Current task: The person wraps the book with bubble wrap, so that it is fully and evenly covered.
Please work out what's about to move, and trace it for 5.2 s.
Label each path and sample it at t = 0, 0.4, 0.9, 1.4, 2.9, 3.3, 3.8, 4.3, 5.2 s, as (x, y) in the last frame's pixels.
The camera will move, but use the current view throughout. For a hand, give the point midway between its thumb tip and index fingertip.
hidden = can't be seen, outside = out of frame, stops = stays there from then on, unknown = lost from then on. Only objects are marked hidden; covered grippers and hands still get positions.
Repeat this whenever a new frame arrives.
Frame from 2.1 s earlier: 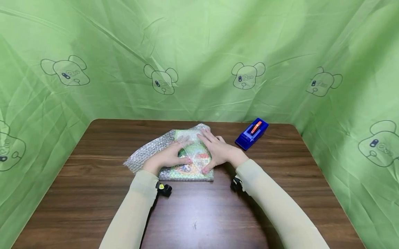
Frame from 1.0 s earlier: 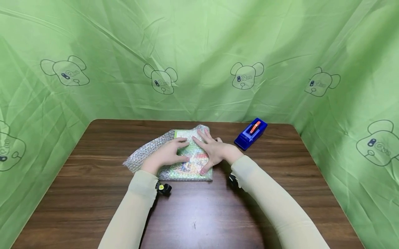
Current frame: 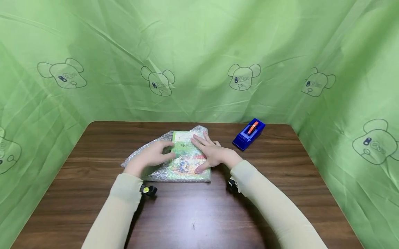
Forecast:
clear bubble wrap sheet: (176, 156) (175, 157) (175, 157) (176, 157) (191, 155) stops
left hand: (173, 149) (137, 140) (128, 152) (133, 157) (189, 144) (192, 151) (193, 154) stops

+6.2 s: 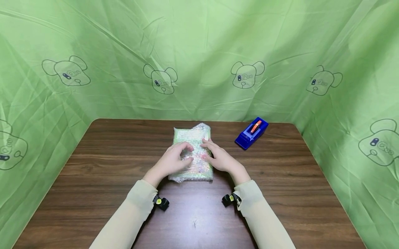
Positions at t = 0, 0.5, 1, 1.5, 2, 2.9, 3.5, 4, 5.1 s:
right hand: (200, 151) (201, 151) (200, 152) (201, 153) (201, 152) (202, 152) (203, 152) (209, 148) (256, 133)

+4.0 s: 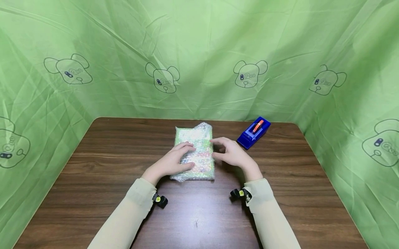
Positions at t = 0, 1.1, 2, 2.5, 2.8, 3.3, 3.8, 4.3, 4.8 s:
right hand: (211, 148) (258, 133) (252, 135) (252, 134) (252, 133) (252, 132) (248, 136) (245, 142) (247, 144)

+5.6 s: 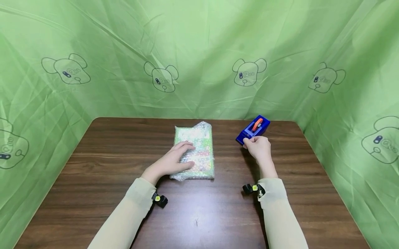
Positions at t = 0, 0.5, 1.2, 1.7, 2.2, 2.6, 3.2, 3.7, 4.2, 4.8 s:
small strip of clear tape: (246, 138) (245, 138) (239, 139) (234, 142) (229, 143) (224, 145) (209, 150) (199, 148) stops
right hand: (246, 143) (245, 142) (238, 138) (234, 143) (230, 143) (226, 145) (212, 154) (203, 155) (202, 150) (201, 150)

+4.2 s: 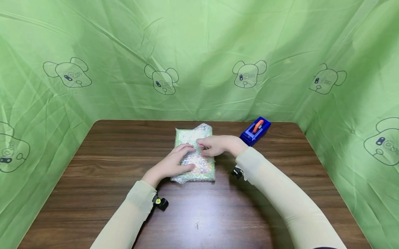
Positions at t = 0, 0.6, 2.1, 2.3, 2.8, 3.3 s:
right hand: (203, 153) (201, 152) (204, 149) (206, 147) stops

